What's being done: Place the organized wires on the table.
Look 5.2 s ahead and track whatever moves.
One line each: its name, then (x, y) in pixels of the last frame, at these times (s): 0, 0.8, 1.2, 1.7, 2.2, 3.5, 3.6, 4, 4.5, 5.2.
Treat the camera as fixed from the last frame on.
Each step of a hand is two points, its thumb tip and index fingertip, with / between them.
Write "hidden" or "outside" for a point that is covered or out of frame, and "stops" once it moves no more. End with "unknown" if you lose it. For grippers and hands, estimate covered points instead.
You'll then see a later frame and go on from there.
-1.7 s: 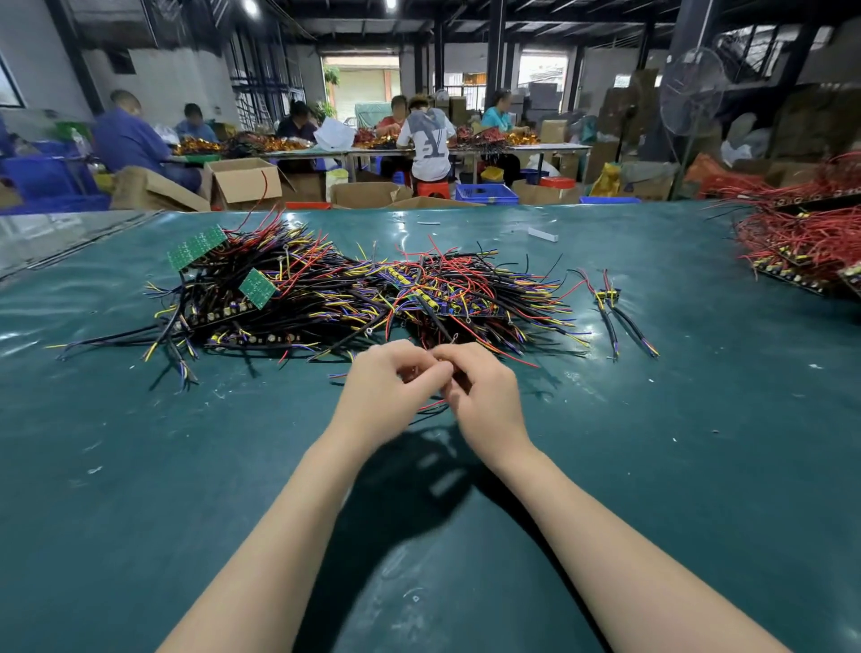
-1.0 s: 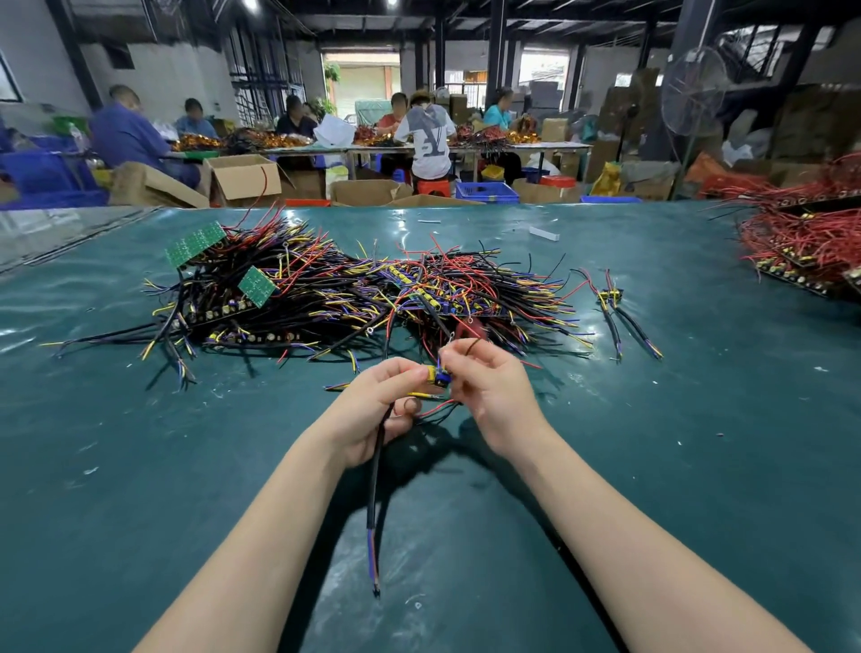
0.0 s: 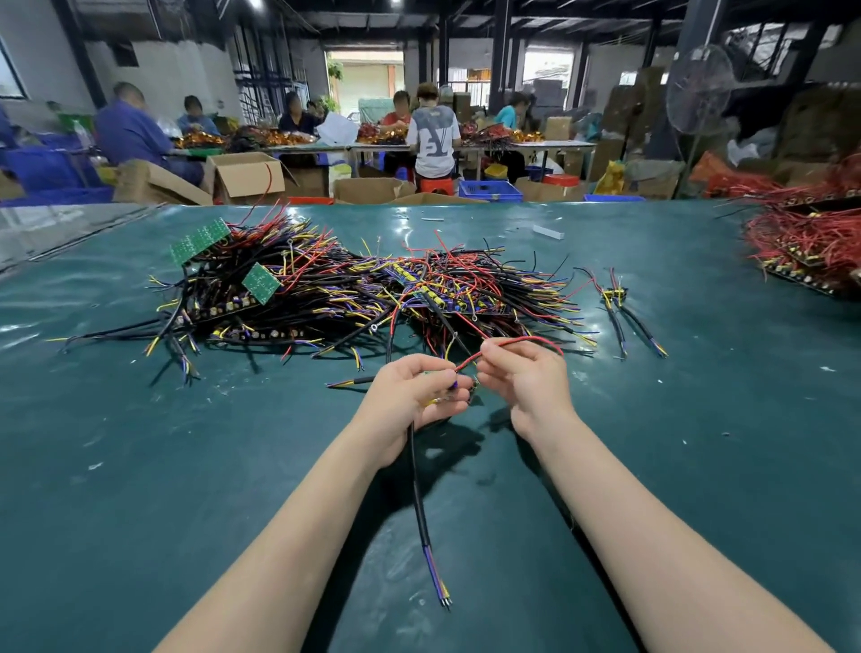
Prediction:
small circuit board with red and black wires: (441, 390) (433, 404) (420, 404) (433, 411) (441, 411) (442, 403) (441, 400) (436, 392) (431, 387) (454, 407)
left hand: (453, 376)/(455, 371) (452, 385)/(452, 398) (439, 374)/(437, 389) (457, 391)/(454, 404) (465, 397)/(464, 411) (447, 378)/(463, 385) (445, 378)/(461, 384) (437, 371)/(456, 375) (432, 370)/(447, 368) (461, 391)/(464, 395)
right hand: (478, 344)/(485, 344) (536, 330)/(517, 335) (437, 358)/(433, 364) (512, 325)/(517, 329) (533, 328)/(540, 345) (531, 323)/(537, 327) (533, 326)/(539, 330) (550, 320)/(543, 328) (557, 315)/(525, 331) (510, 328)/(511, 331)

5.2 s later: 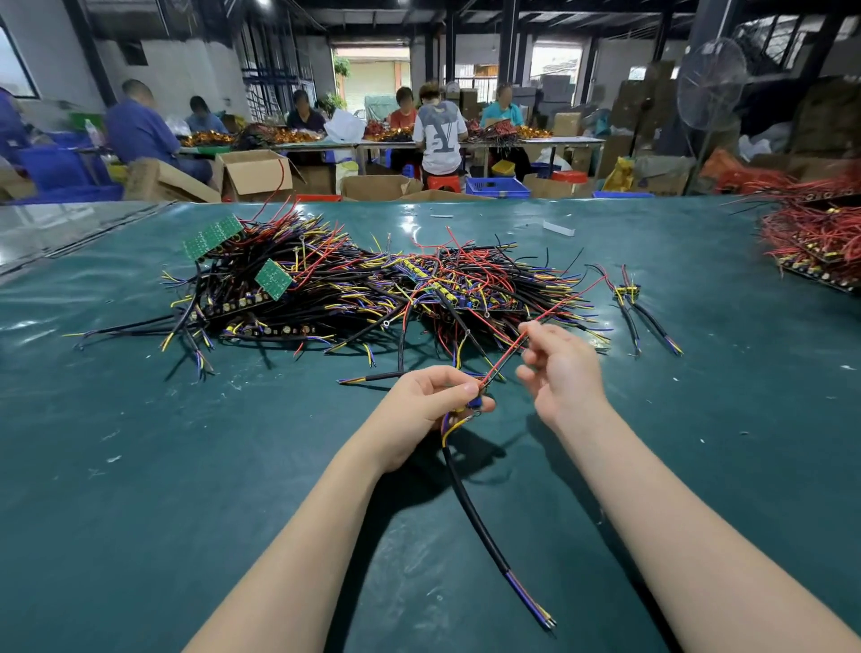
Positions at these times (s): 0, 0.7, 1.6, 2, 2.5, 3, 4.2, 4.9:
small circuit board with red and black wires: (468, 403) (409, 361) (414, 347) (407, 346) (403, 337) (328, 334) (317, 329) (353, 317)
left hand: (475, 387)/(479, 391) (405, 332)/(402, 338) (426, 348)/(391, 326) (420, 343)/(417, 339) (419, 343)/(410, 323) (340, 323)/(321, 317) (325, 328)/(307, 328) (312, 309)/(334, 323)
right hand: (524, 324)/(525, 327) (425, 390)/(432, 403) (439, 372)/(440, 392) (437, 372)/(429, 398) (430, 379)/(421, 400) (436, 391)/(445, 423) (484, 396)/(469, 408) (455, 371)/(473, 390)

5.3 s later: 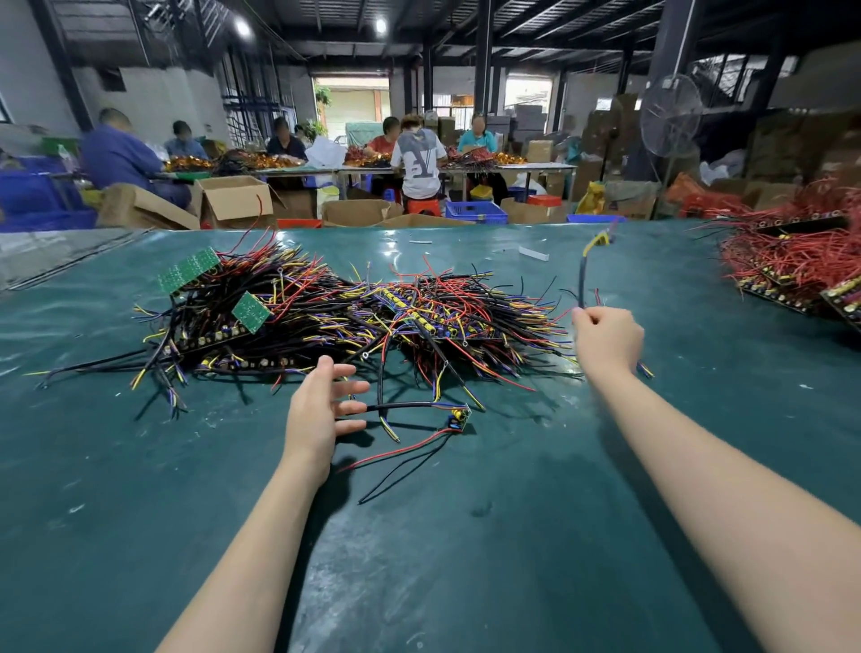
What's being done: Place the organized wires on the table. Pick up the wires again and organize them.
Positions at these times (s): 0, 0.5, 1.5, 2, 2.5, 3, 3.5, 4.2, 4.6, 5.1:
small circuit board with red and black wires: (600, 242) (599, 318) stops
small circuit board with red and black wires: (457, 419) (457, 419) (457, 419) (457, 419) (457, 419) (457, 419) (449, 408) (436, 394) (432, 406) (439, 406)
small green circuit panel with wires: (250, 312) (250, 312) (250, 312) (254, 303) (253, 316) (304, 354) (306, 369) (310, 392) stops
left hand: (323, 353)/(355, 367) (335, 357)/(360, 371) (302, 377)/(296, 361) (292, 335)/(269, 281) (272, 335)/(253, 320) (324, 345)/(289, 336) (378, 362)/(360, 347) (424, 390)/(441, 410) (427, 417)/(441, 408) (450, 398)/(442, 411)
right hand: (582, 310)/(580, 338) (630, 365)/(635, 361) (498, 385)/(483, 372) (496, 387)/(481, 375) (496, 389)/(482, 377) (477, 387)/(467, 379) (470, 366)/(464, 367) (457, 390)/(454, 377) (434, 397)/(430, 387) (439, 387)/(444, 384)

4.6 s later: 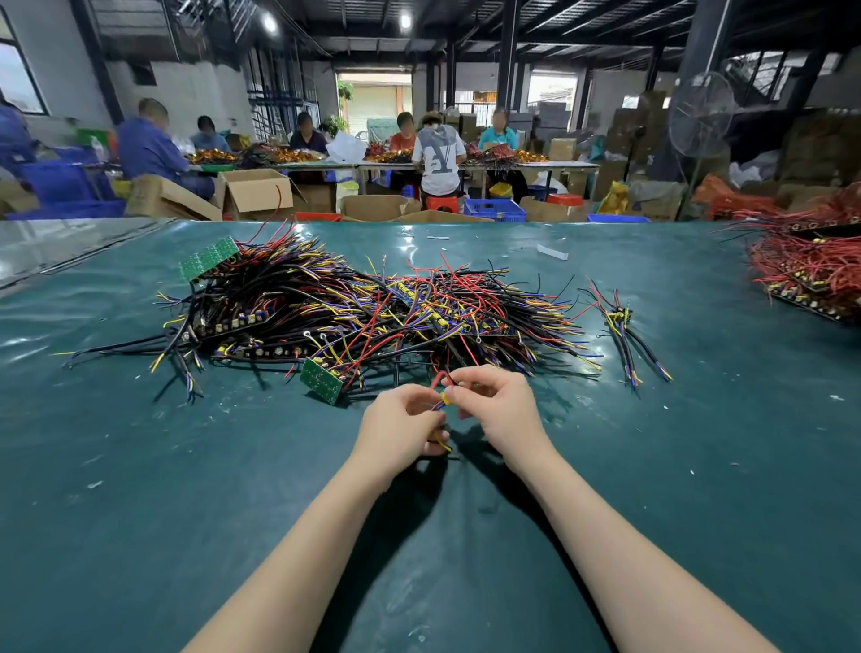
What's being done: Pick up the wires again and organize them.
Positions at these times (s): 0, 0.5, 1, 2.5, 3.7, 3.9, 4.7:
small circuit board with red and black wires: (443, 400) (450, 400) (447, 398) (436, 410) (442, 424) (434, 427) (430, 425)
left hand: (438, 412)/(452, 403) (461, 393)/(453, 405) (447, 405)/(439, 403) (443, 393)/(447, 403) (453, 411)/(449, 418) (444, 413)/(467, 406) (434, 409)/(457, 413)
right hand: (446, 391)/(442, 381) (451, 381)/(456, 379) (450, 384)/(453, 379) (447, 376)/(458, 386) (503, 349)/(504, 355) (511, 347)/(504, 355) (531, 339)/(523, 344)

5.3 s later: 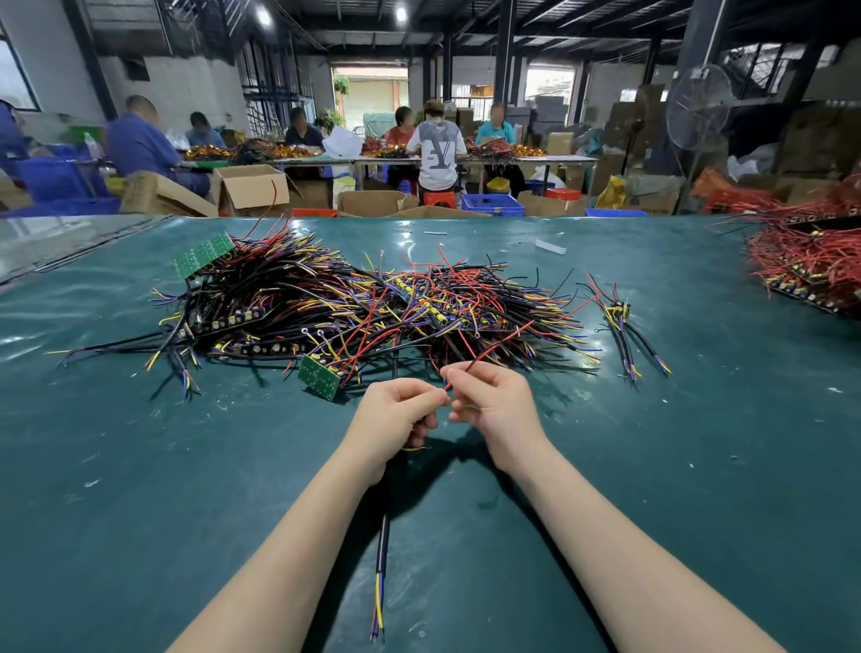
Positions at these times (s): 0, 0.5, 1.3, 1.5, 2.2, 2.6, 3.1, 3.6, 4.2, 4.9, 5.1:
small circuit board with red and black wires: (425, 416) (427, 424) (413, 418) (422, 424) (428, 431) (410, 410) (429, 425) (422, 424) (400, 380) (393, 375) (386, 379)
left hand: (442, 392)/(448, 406) (452, 400)/(455, 415) (425, 398)/(445, 408) (431, 408)/(454, 405) (436, 419)/(458, 420) (417, 397)/(437, 391) (445, 410)/(458, 413) (430, 405)/(451, 403) (389, 354)/(393, 364) (401, 374)/(398, 361) (387, 369)/(380, 366)
right hand: (446, 371)/(442, 372) (489, 352)/(489, 349) (415, 382)/(411, 392) (450, 366)/(448, 366) (519, 337)/(520, 337) (483, 340)/(462, 355) (475, 358)/(483, 353) (545, 341)/(536, 344) (407, 393)/(433, 399) (410, 400)/(410, 408) (404, 399)/(402, 401)

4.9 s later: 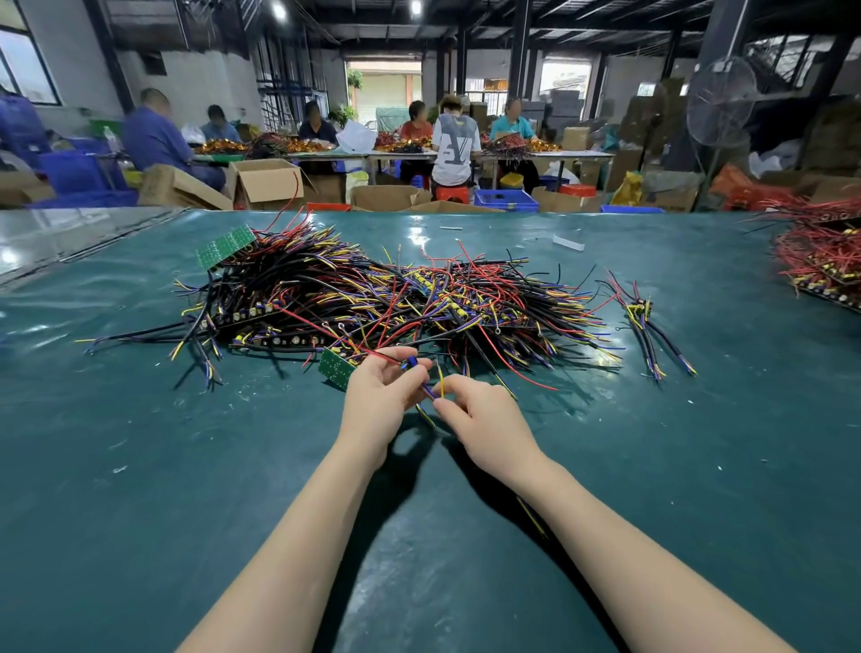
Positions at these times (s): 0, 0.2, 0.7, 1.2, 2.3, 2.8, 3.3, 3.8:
small circuit board with red and black wires: (414, 369) (407, 373) (414, 367) (415, 357) (399, 359) (354, 357) stops
left hand: (423, 368)/(420, 355) (408, 363)/(401, 360) (429, 374)/(409, 360) (420, 374)/(434, 353) (416, 368)/(387, 350) (370, 361)/(341, 350) stops
right hand: (431, 395)/(431, 403) (425, 394)/(423, 395) (432, 397)/(432, 423) (433, 389)/(428, 411) (427, 400)/(416, 411) (426, 410)/(445, 435) (449, 435)/(461, 449) (457, 450)/(481, 467)

